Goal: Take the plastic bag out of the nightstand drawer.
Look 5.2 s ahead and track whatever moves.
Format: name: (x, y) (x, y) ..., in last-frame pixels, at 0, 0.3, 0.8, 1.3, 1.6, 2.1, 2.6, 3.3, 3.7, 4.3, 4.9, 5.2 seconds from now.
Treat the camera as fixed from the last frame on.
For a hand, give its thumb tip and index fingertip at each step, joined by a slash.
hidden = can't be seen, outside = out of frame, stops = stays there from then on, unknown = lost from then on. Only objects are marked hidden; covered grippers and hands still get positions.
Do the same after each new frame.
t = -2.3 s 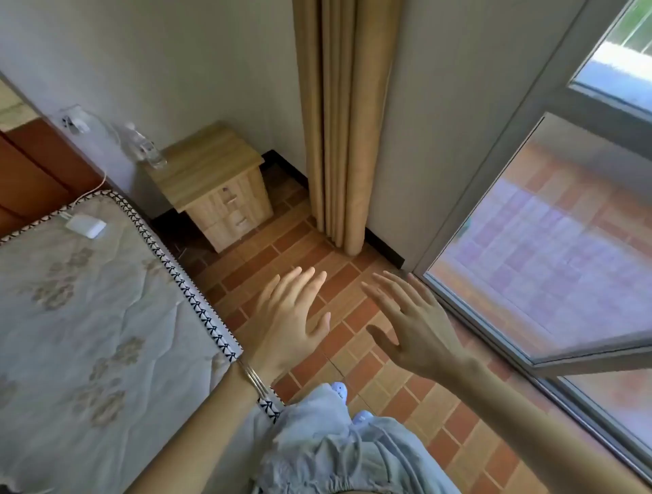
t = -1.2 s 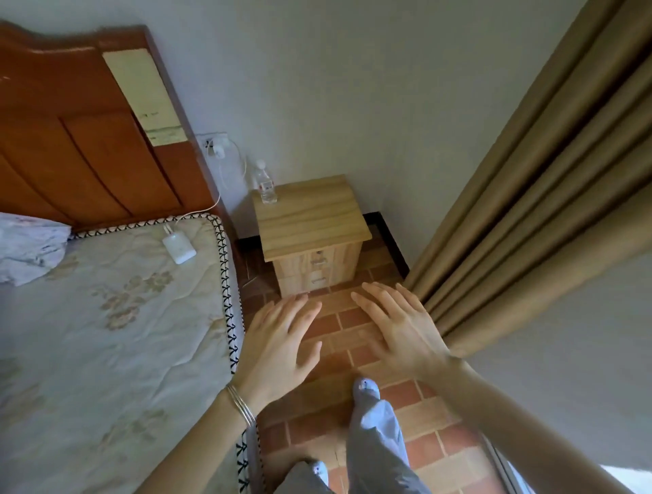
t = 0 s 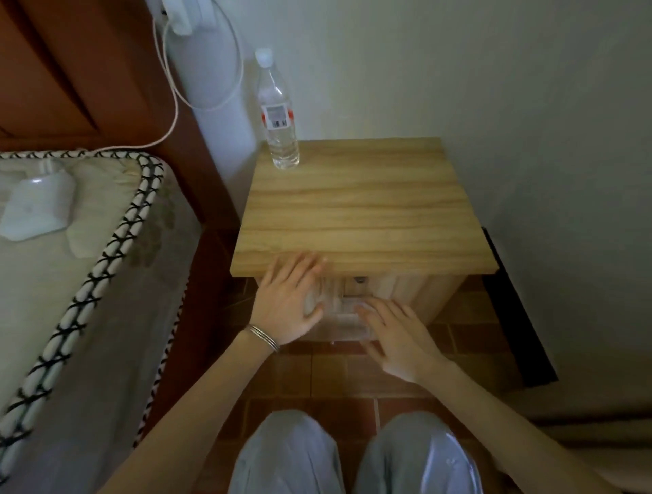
wooden drawer with lock: (357, 292) (357, 292) (359, 295) (363, 340) (364, 351) (362, 351) (362, 351) (362, 351) (362, 351) (362, 351) (356, 289) (355, 293)
clear plastic bag: hidden hidden hidden (341, 364) (341, 364) (341, 364) (319, 339) (353, 492) outside outside outside (400, 448)
left hand: (325, 305)/(323, 262) (320, 304)/(321, 259) (318, 312)/(319, 259) (327, 308)/(319, 257) (324, 319)/(311, 268) (329, 328)/(313, 291) (329, 328)/(317, 294) (331, 390)/(336, 369) (358, 401)/(362, 384) (365, 361)/(364, 353) (358, 303)/(357, 303) (356, 309)/(358, 305)
right hand: (362, 339)/(357, 307) (350, 335)/(347, 304) (339, 334)/(344, 298) (345, 391)/(347, 349) (348, 398)/(345, 363) (361, 318)/(347, 291) (358, 323)/(344, 306) (403, 399)/(388, 362) (431, 470)/(422, 436) (415, 432)/(405, 415) (409, 392)/(399, 372) (411, 382)/(402, 356)

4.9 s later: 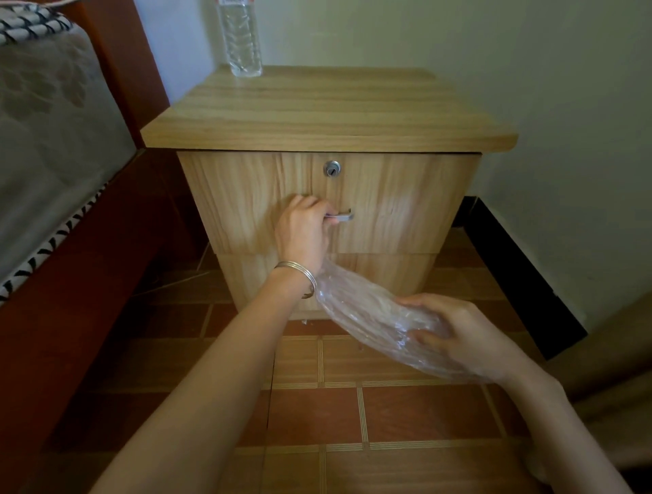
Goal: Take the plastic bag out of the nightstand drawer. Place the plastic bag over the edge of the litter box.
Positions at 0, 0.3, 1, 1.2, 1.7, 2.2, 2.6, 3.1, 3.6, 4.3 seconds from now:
wooden drawer with lock: (330, 206) (327, 216) (325, 277) stops
clear plastic bag: (387, 324) (410, 146) hidden hidden hidden hidden hidden hidden hidden hidden
right hand: (408, 336)/(392, 300) (410, 317)/(395, 281) unknown

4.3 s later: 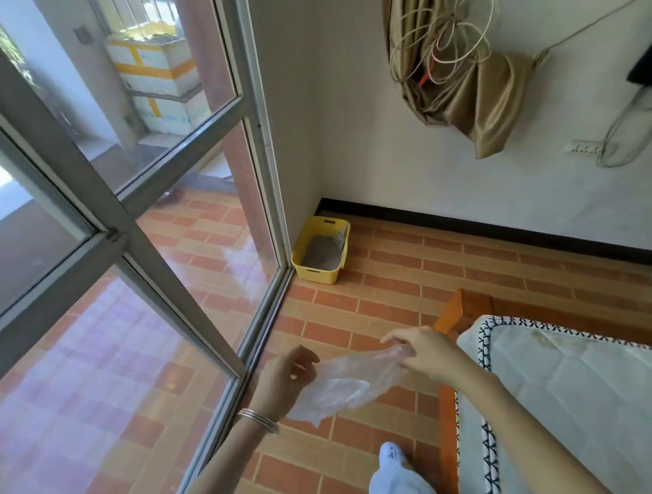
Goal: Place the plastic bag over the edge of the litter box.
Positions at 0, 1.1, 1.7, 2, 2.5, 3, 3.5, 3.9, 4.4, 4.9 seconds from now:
clear plastic bag: (346, 383) (417, 242) (382, 173) (371, 160) (388, 138) (398, 147) (425, 131) (427, 139) (390, 213) (376, 263)
left hand: (309, 372)/(316, 365) (404, 268)/(407, 246) (366, 174)/(367, 170) (344, 156)/(342, 163) (370, 138)/(370, 137) (389, 159)/(387, 164) (403, 146)/(401, 152) (409, 147)/(411, 163) (395, 219)/(401, 231) (388, 273)/(368, 280)
right hand: (393, 359)/(377, 338) (428, 235)/(416, 239) (394, 164)/(394, 168) (396, 153)/(396, 155) (388, 135)/(373, 139) (391, 142)/(392, 144) (411, 115)/(409, 133) (412, 140)/(410, 144) (395, 202)/(391, 209) (376, 252)/(373, 254)

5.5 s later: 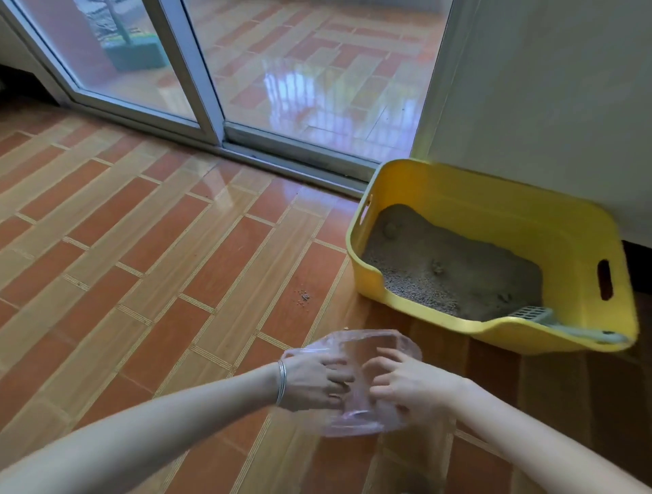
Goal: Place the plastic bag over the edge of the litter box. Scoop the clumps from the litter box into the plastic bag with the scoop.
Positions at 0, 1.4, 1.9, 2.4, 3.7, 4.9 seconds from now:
clear plastic bag: (354, 385) hidden (370, 367) stops
pale blue litter scoop: (548, 322) (548, 322) (548, 322) (548, 322) (513, 294) (541, 292)

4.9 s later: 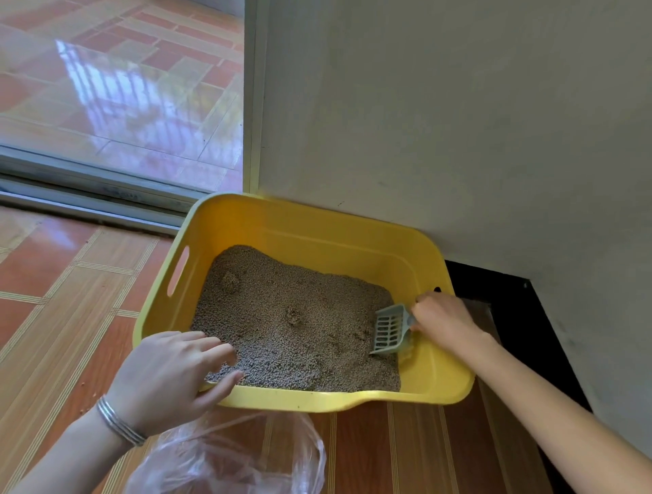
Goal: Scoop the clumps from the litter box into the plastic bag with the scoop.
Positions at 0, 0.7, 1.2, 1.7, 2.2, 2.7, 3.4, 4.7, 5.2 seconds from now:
pale blue litter scoop: (393, 328) (336, 339) (292, 344) (271, 313) (288, 315) (296, 328) (267, 473) (281, 443) (352, 332)
gray litter clumps: hidden (305, 347) (264, 352) (243, 314) (274, 316) (280, 328) (249, 476) (243, 484) (243, 484)
left hand: (244, 372)/(226, 370) (243, 369)/(223, 372) (227, 365)/(205, 369) (222, 358)/(194, 372) (224, 358)/(196, 372) (222, 361)/(196, 374) (160, 482)/(178, 443) (180, 475)/(212, 436) (220, 401)/(233, 375)
right hand: (408, 319)/(416, 311) (351, 334)/(346, 323) (315, 335)/(307, 322) (298, 314)/(296, 301) (318, 323)/(312, 310) (330, 338)/(324, 323) (314, 479)/(301, 448) (333, 433)/(323, 420) (391, 353)/(388, 331)

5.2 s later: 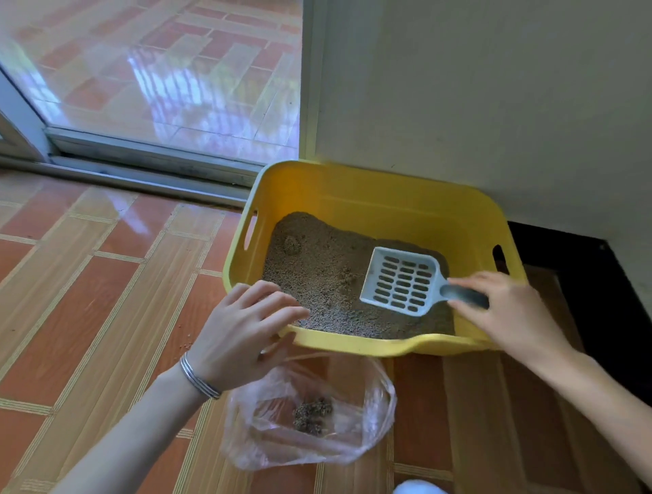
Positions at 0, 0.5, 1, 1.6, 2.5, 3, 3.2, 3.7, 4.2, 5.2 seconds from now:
pale blue litter scoop: (410, 283) (443, 285) (399, 280) (344, 276) (351, 275) (350, 290) (358, 281) (351, 379) (341, 373) (366, 285)
gray litter clump: hidden hidden (365, 278) (326, 275) (339, 274) (342, 286) (349, 273) (339, 362) (322, 397) (322, 397)
left hand: (296, 332)/(304, 313) (317, 303)/(313, 295) (302, 299)/(295, 295) (296, 299)/(289, 303) (294, 295)/(289, 303) (293, 296)/(286, 304) (293, 295)/(287, 300) (252, 387)/(263, 361) (253, 411)/(264, 379) (277, 295)/(275, 292)
right hand: (450, 301)/(446, 281) (469, 275)/(476, 281) (422, 282)/(416, 271) (359, 279)/(356, 266) (381, 285)/(376, 269) (382, 296)/(375, 281) (395, 291)/(388, 273) (396, 390)/(386, 363) (389, 366)/(376, 358) (397, 285)/(393, 273)

